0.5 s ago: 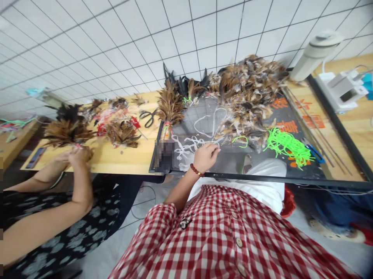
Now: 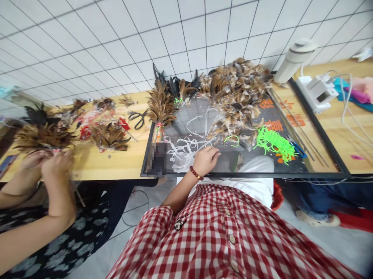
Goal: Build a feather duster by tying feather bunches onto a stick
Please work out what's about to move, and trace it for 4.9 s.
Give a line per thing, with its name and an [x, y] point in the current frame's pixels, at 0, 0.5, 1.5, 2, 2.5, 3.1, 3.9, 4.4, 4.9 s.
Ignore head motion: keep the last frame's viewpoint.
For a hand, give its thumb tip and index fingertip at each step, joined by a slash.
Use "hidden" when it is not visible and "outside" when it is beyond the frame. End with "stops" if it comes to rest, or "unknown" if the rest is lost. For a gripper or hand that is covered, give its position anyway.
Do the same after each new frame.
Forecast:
white cord bundle: [185, 149] [181, 144] [175, 141] stops
neon green cord bundle: [276, 144] [276, 144] [276, 144] [276, 144] [276, 144] [276, 144] [276, 141] [271, 123] [288, 128]
left hand: [218, 154]/[219, 154] [206, 140]/[204, 135] [164, 126]/[164, 123] [198, 165]/[205, 162] [201, 147]/[202, 146] [220, 124]/[226, 125] [254, 137]/[262, 127] [242, 124]/[250, 119] [202, 113]/[202, 109]

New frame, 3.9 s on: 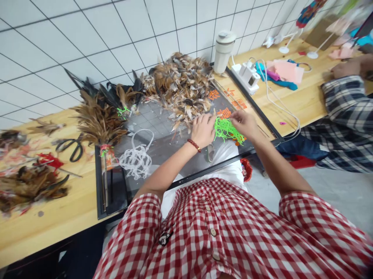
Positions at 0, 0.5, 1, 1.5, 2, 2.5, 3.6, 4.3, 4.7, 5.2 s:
neon green cord bundle: [228, 129] [222, 113] [234, 114] stops
small bunch of loose brown feathers: hidden hidden [148, 121] [157, 123] [146, 125] [148, 127] [165, 120] [165, 116] [159, 117] [174, 118]
left hand: [212, 129]/[216, 118] [200, 119]/[205, 112] [154, 120]/[153, 115] [160, 125]/[160, 120] [148, 127]/[145, 119] [149, 128]/[148, 120] [166, 124]/[166, 120] [170, 114]/[167, 119] [162, 113]/[160, 118] [179, 117]/[176, 120]
right hand: [227, 118]/[227, 115] [228, 114]/[227, 111] [202, 141]/[201, 140] [197, 124]/[196, 122] [175, 123]/[173, 117] [176, 131]/[174, 125] [187, 95]/[190, 95] [192, 108]/[195, 107] [204, 102]/[201, 99] [185, 111]/[190, 111]

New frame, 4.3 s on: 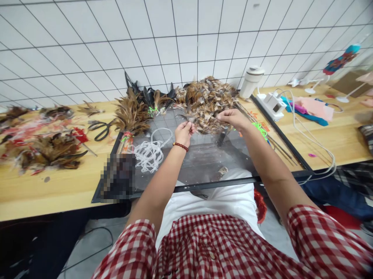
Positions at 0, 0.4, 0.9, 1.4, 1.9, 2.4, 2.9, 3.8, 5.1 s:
small bunch of loose brown feathers: [188, 120] [183, 120] [197, 124] [201, 125] [194, 124] [190, 121] [195, 124] stops
left hand: [194, 120]/[189, 123] [187, 118]/[184, 121] [201, 124]/[198, 126] [206, 130]/[203, 130] [196, 126]/[194, 127] [194, 122]/[191, 124] [199, 124]/[195, 126] [206, 129]/[201, 129] [202, 126]/[198, 129]
right hand: [216, 118]/[218, 119] [227, 117]/[224, 114] [209, 118]/[212, 121] [200, 126]/[204, 126] [213, 125]/[213, 126] [208, 128]/[207, 127] [206, 118]/[209, 120] [203, 120]/[208, 122] [207, 129]/[212, 128]

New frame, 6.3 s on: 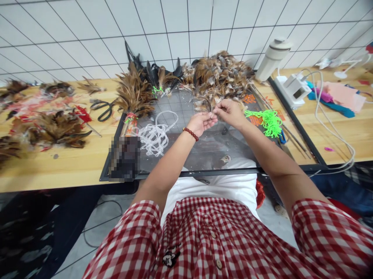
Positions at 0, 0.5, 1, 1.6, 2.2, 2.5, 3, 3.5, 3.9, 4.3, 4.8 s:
small bunch of loose brown feathers: [208, 108] [210, 109] [211, 108] [203, 107] [199, 104] [206, 107] [209, 106] [210, 108] [204, 108] [205, 106] [209, 108]
left hand: [214, 113]/[211, 114] [214, 113]/[213, 113] [217, 114]/[217, 116] [208, 109]/[208, 109] [204, 106]/[203, 107] [213, 110]/[211, 113] [211, 111]/[211, 113] [218, 118]/[216, 120] [206, 111]/[208, 113] [210, 110]/[208, 111] [216, 114]/[214, 115]
right hand: [213, 110]/[216, 112] [212, 115]/[212, 111] [210, 110]/[217, 112] [226, 107]/[228, 107] [221, 113]/[223, 115] [221, 116]/[226, 115] [213, 113]/[216, 112] [217, 113]/[214, 113] [219, 115]/[219, 114] [217, 98]/[221, 102] [217, 95]/[217, 102]

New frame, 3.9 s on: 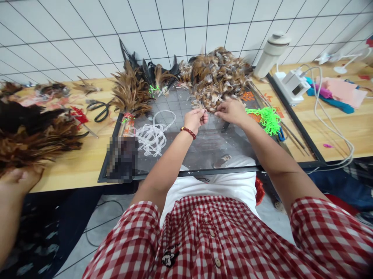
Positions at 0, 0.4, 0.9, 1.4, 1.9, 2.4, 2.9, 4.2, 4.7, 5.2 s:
left hand: [204, 110]/[206, 111] [207, 109]/[206, 110] [214, 112]/[212, 114] [210, 110]/[210, 113] [209, 109]/[209, 111] [206, 106]/[205, 108] [206, 108]/[206, 109] [201, 105]/[202, 108] [207, 108]/[207, 110] [213, 113]/[210, 117]
right hand: [217, 113]/[217, 112] [215, 96]/[218, 100] [214, 93]/[214, 100] [209, 106]/[213, 106] [218, 107]/[220, 107] [217, 111]/[214, 112] [214, 99]/[220, 102] [212, 106]/[219, 108] [209, 111]/[214, 111] [211, 113]/[210, 113]

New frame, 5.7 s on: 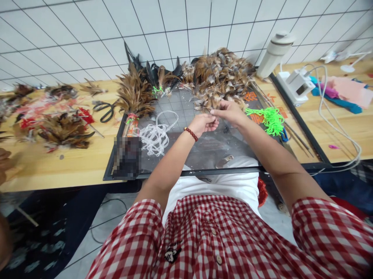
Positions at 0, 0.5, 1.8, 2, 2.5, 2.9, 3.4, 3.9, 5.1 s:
small bunch of loose brown feathers: [208, 107] [207, 107] [207, 105] [208, 106] [209, 105] [207, 106] [205, 110] [213, 110] [190, 101]
left hand: [218, 116]/[216, 119] [210, 110]/[209, 112] [209, 108]/[209, 107] [212, 111]/[212, 112] [212, 111]/[212, 113] [212, 108]/[210, 111] [209, 106]/[207, 110] [220, 113]/[216, 118] [193, 101]/[195, 101]
right hand: [210, 106]/[216, 108] [209, 110]/[214, 111] [212, 110]/[214, 112] [215, 111]/[214, 114] [211, 115]/[213, 103] [208, 116]/[211, 102] [209, 122]/[214, 122] [215, 118]/[215, 118] [221, 106]/[221, 105]

